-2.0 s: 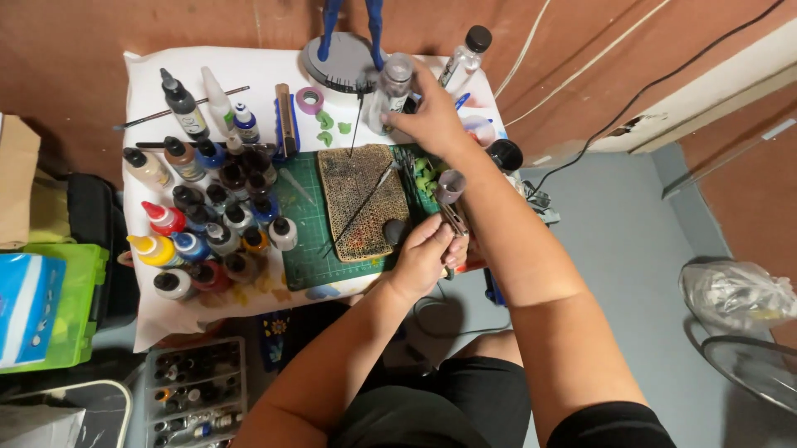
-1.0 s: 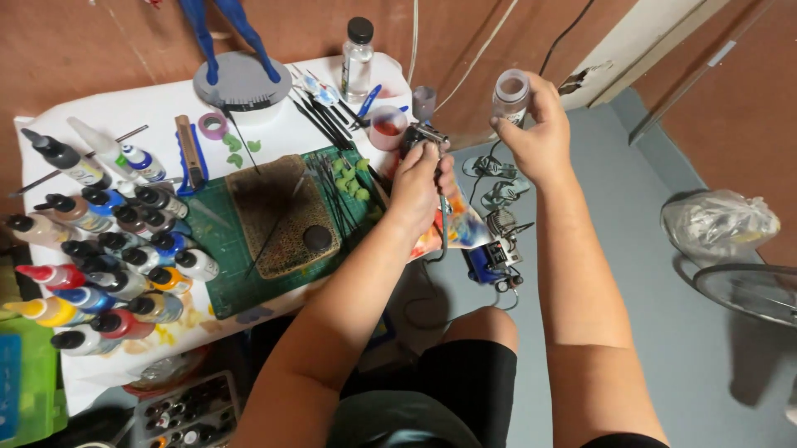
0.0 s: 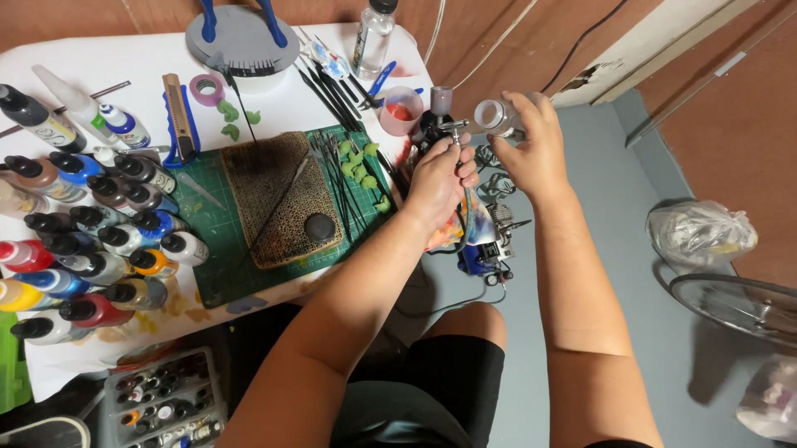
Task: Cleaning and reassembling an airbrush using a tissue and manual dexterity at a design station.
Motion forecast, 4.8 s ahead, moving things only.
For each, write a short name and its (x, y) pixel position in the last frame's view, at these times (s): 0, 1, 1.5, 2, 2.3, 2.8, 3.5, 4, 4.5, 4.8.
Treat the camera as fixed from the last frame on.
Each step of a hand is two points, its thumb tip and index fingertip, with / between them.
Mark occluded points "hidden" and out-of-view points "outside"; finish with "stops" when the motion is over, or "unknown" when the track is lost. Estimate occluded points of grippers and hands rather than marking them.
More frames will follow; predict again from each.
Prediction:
right hand: (492, 133)/(505, 94) (503, 126)/(499, 88) (508, 125)/(503, 87) (509, 122)/(503, 85) (515, 123)/(503, 85) (516, 123)/(502, 86) (517, 123)/(501, 85) (516, 124)/(502, 85) (517, 127)/(501, 86) (511, 122)/(501, 85)

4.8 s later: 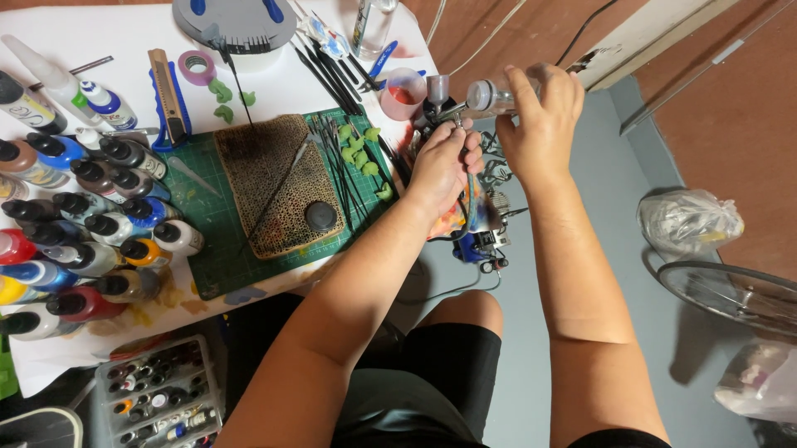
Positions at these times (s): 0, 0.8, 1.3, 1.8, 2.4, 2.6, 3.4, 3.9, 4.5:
silver airbrush with paint cup: (450, 109) (457, 111) (467, 114) stops
clear uncapped bottle: (504, 91) (540, 171) (504, 285) (440, 303) (437, 301) (438, 301) (438, 301) (439, 301) (526, 264)
left hand: (463, 130)/(470, 126) (467, 130)/(480, 122) (474, 133)/(487, 127) stops
right hand: (519, 108)/(512, 69) (521, 182)/(557, 152) (487, 291)/(516, 267) (430, 314)/(446, 288) (430, 312)/(446, 287) (431, 311)/(447, 286) (430, 311)/(446, 286) (429, 311)/(447, 284) (504, 272)/(542, 246)

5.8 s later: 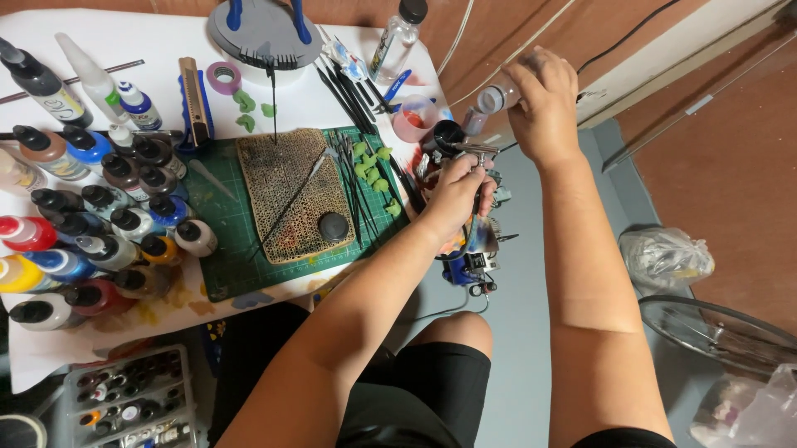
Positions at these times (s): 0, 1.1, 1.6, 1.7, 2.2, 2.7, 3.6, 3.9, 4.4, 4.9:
silver airbrush with paint cup: (474, 147) (471, 148) (465, 145) (467, 145) (472, 143) (476, 142) (470, 130) stops
clear uncapped bottle: (511, 85) (473, 62) (437, 54) stops
left hand: (481, 168)/(490, 169) (479, 166)/(489, 168) (475, 163)/(484, 167) (476, 163)/(485, 168) (478, 162)/(486, 159) (482, 152)/(494, 161) (438, 293)/(444, 285) (356, 311)/(359, 307) (359, 303)/(360, 298) (358, 300)/(358, 296)
right hand: (529, 93)/(506, 67) (465, 78)/(477, 46) (432, 71)/(436, 42) (432, 77)/(439, 49) (503, 155)/(502, 140) (475, 150)/(476, 144) (476, 136)/(478, 140) stops

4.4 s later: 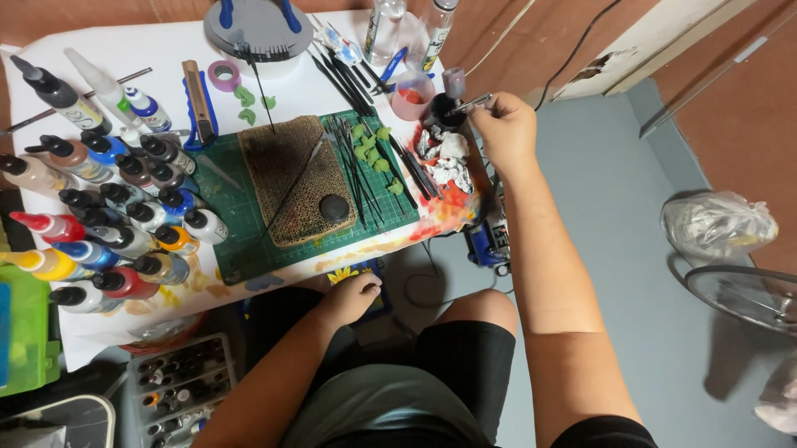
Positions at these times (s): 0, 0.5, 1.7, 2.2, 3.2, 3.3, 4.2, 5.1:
silver airbrush with paint cup: (468, 105) (469, 106) (470, 114) (475, 118) (462, 119) (462, 120) (457, 126) (468, 112)
right hand: (477, 111)/(481, 117) (478, 111)/(484, 120) (475, 118)/(477, 116) (479, 124)/(487, 113) (465, 125)/(470, 126) (462, 126)/(468, 128) (461, 133)/(463, 137) (477, 122)/(481, 123)

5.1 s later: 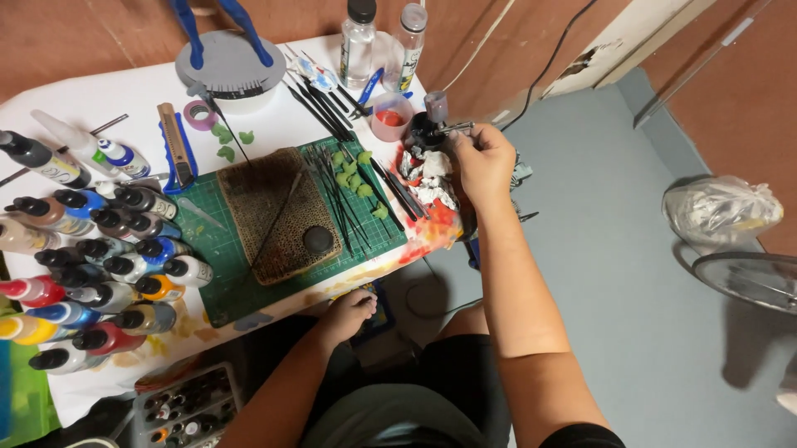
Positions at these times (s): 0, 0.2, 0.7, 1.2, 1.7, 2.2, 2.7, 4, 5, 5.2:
silver airbrush with paint cup: (448, 128) (448, 128) (450, 125) (452, 123) (457, 135) (468, 147) (465, 133) (451, 126) (438, 120) (435, 118)
right hand: (458, 138)/(461, 138) (456, 137)/(460, 138) (459, 134)/(463, 137) (461, 130)/(465, 129) (459, 141)/(466, 133) (464, 153)/(474, 144) (466, 140)/(473, 132) (457, 131)/(461, 130) (449, 130)/(452, 129) (446, 128)/(447, 125)

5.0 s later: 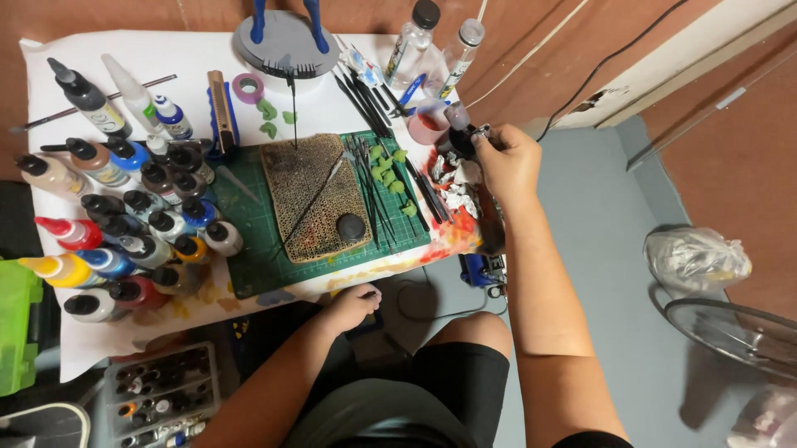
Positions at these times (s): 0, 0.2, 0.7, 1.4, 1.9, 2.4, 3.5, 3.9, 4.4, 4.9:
silver airbrush with paint cup: (473, 131) (472, 128) (470, 121) (456, 119) (484, 128) (490, 135) (501, 153) (473, 169) (481, 168) (494, 165)
left hand: (377, 298)/(379, 297) (376, 297)/(378, 297) (378, 295)/(380, 296) (379, 294)/(381, 295) (380, 294)/(380, 295) (376, 294)/(377, 294) (455, 326)/(454, 317) (457, 189)/(449, 184) (448, 179)/(437, 175) (451, 177)/(444, 174)
right hand: (482, 142)/(485, 141) (481, 139)/(482, 137) (475, 128)/(478, 127) (465, 131)/(466, 122) (493, 137)/(496, 134) (498, 138)/(495, 140) (508, 158)/(508, 159) (483, 179)/(484, 177) (488, 178)/(488, 175) (501, 174)/(502, 172)

